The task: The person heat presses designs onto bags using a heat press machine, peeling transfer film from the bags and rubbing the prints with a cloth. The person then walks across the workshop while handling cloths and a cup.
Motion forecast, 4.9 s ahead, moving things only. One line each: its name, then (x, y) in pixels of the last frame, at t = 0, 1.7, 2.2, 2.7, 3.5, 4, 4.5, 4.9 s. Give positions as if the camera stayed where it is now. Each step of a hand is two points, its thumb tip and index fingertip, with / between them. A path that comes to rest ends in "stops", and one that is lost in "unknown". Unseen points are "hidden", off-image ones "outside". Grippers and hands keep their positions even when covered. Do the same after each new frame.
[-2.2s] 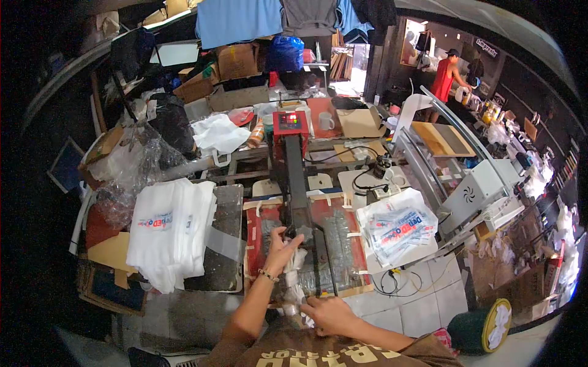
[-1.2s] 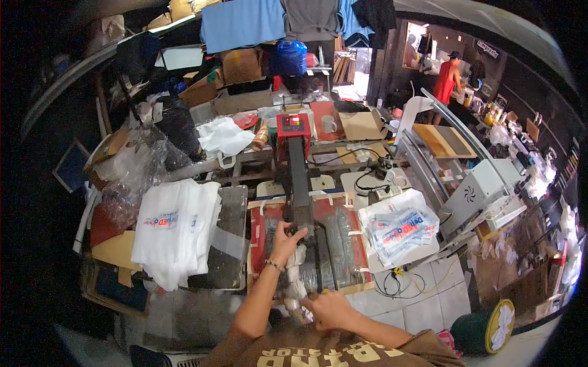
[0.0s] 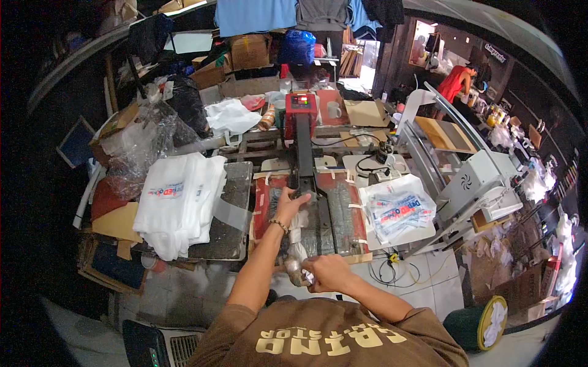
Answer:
heat press upper platen with lever: (310, 214) hidden hidden (311, 136) (295, 121) stops
small white cloth: (309, 276) hidden hidden hidden (315, 209) (315, 210) (321, 223) (329, 209)

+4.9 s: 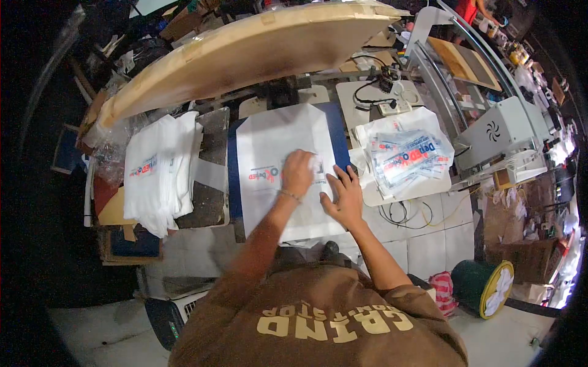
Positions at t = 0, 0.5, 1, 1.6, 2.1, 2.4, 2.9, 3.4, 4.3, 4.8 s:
small white cloth: (312, 162) (321, 159) (305, 153) (278, 158) (270, 165) (331, 213) (294, 226) (294, 224) (344, 245) (312, 253)
clear transfer film strip: (287, 170) (287, 170) (287, 170) (287, 170) (287, 170) (287, 170) (286, 173) (286, 166) (234, 130) (232, 132)
left hand: (305, 163)/(308, 153) (315, 160)/(316, 151) (312, 158)/(307, 151) (285, 160)/(279, 152) (278, 166)/(268, 161) (298, 197)/(295, 186) (254, 182)/(254, 179) (268, 149)/(267, 148) (220, 123)/(218, 120) (273, 190)/(270, 181)
right hand: (325, 194)/(330, 173) (325, 192)/(332, 175) (326, 192)/(331, 174) (325, 192)/(327, 176) (323, 194)/(325, 175) (326, 220)/(325, 198) (295, 223)/(298, 212) (292, 222)/(300, 211) (339, 249)/(342, 237) (313, 236)/(312, 239)

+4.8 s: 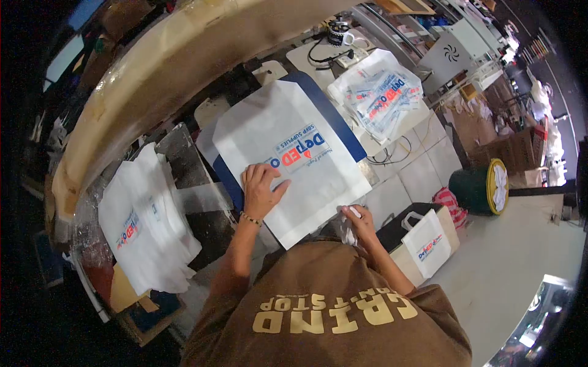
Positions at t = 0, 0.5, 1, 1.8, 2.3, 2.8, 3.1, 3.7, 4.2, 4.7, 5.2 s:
small white cloth: (350, 223) (341, 225) (359, 221) (447, 249) (421, 249) (408, 231) (409, 230) (399, 251) hidden hidden hidden
white printed tote bag: (289, 161) (290, 159) (302, 165) (468, 193) (450, 255) (425, 248) stops
clear transfer film strip: (211, 142) (211, 142) (185, 141) hidden hidden hidden hidden hidden hidden hidden hidden
clear transfer film strip: hidden hidden hidden hidden (449, 252) (426, 250) (427, 247) stops
left hand: (285, 182)/(278, 173) (253, 153)/(241, 140) (181, 143)/(181, 140) (338, 185)/(329, 182) (334, 177)/(320, 177) (330, 174)/(315, 177) (332, 175)/(317, 179) (336, 175)/(323, 176) (421, 239)/(420, 236) (429, 240)/(430, 238) (429, 241)/(432, 239)
right hand: (344, 207)/(342, 210) (339, 206)/(340, 211) (359, 208)/(359, 202) (462, 243)/(460, 240) (426, 253)/(429, 247) (412, 236)/(417, 232) (415, 232)/(418, 229) (409, 243)/(408, 241) (429, 248)/(436, 244) (426, 245)/(435, 240) (426, 245)/(434, 240)

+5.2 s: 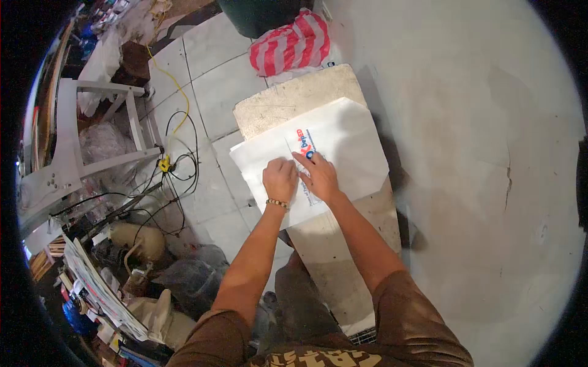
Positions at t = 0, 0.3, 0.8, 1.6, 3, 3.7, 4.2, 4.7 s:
small white cloth: hidden hidden hidden (311, 195) outside outside outside outside
clear transfer film strip: (305, 165) (305, 165) (305, 165) (307, 157) outside hidden hidden hidden
left hand: (295, 165)/(292, 160) (292, 162)/(285, 160) (296, 162)/(292, 158) (253, 333)/(250, 336) outside outside outside outside
right hand: (302, 173)/(296, 152) (302, 174)/(295, 153) (302, 173)/(296, 153) (294, 180)/(290, 174) outside outside outside/(174, 361) outside/(158, 364)

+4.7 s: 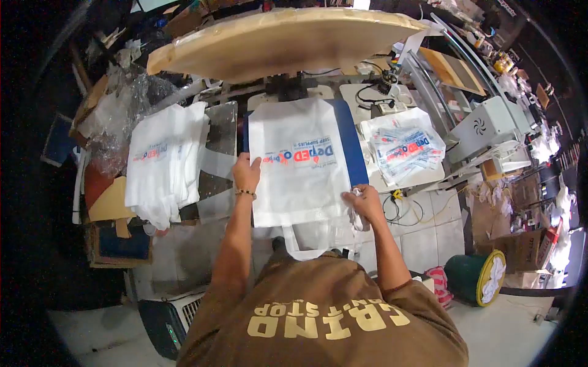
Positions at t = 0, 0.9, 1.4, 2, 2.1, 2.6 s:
heat press upper platen with lever: (289, 44) (282, 55) (320, 163) (307, 160) stops
small white cloth: (357, 209) (358, 214) (405, 219) (332, 220) (329, 227) hidden
right hand: (346, 193)/(351, 194) (350, 199)/(357, 192) (398, 197)/(400, 195) (317, 216)/(323, 209) (316, 226)/(323, 216) (319, 235)/(310, 225)

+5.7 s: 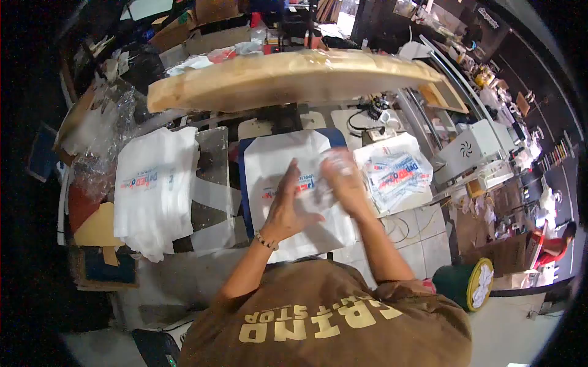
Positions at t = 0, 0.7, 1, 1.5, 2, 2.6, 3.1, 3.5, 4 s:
small white cloth: (329, 179) (323, 174) (325, 173) (331, 176) (295, 178) (306, 186) (321, 203) (297, 196) (280, 190)
left hand: (320, 207)/(302, 168) (320, 174)/(326, 169) (322, 173)/(324, 167) (330, 176)/(332, 171) (300, 178)/(300, 173) (308, 187)/(307, 183) (318, 203)/(321, 197) (298, 192)/(297, 190) (283, 185)/(280, 183)
right hand: (323, 165)/(327, 154) (340, 204)/(342, 192) (341, 204)/(343, 191) (341, 204)/(340, 191) (342, 205)/(341, 192) (339, 205)/(342, 189) stops

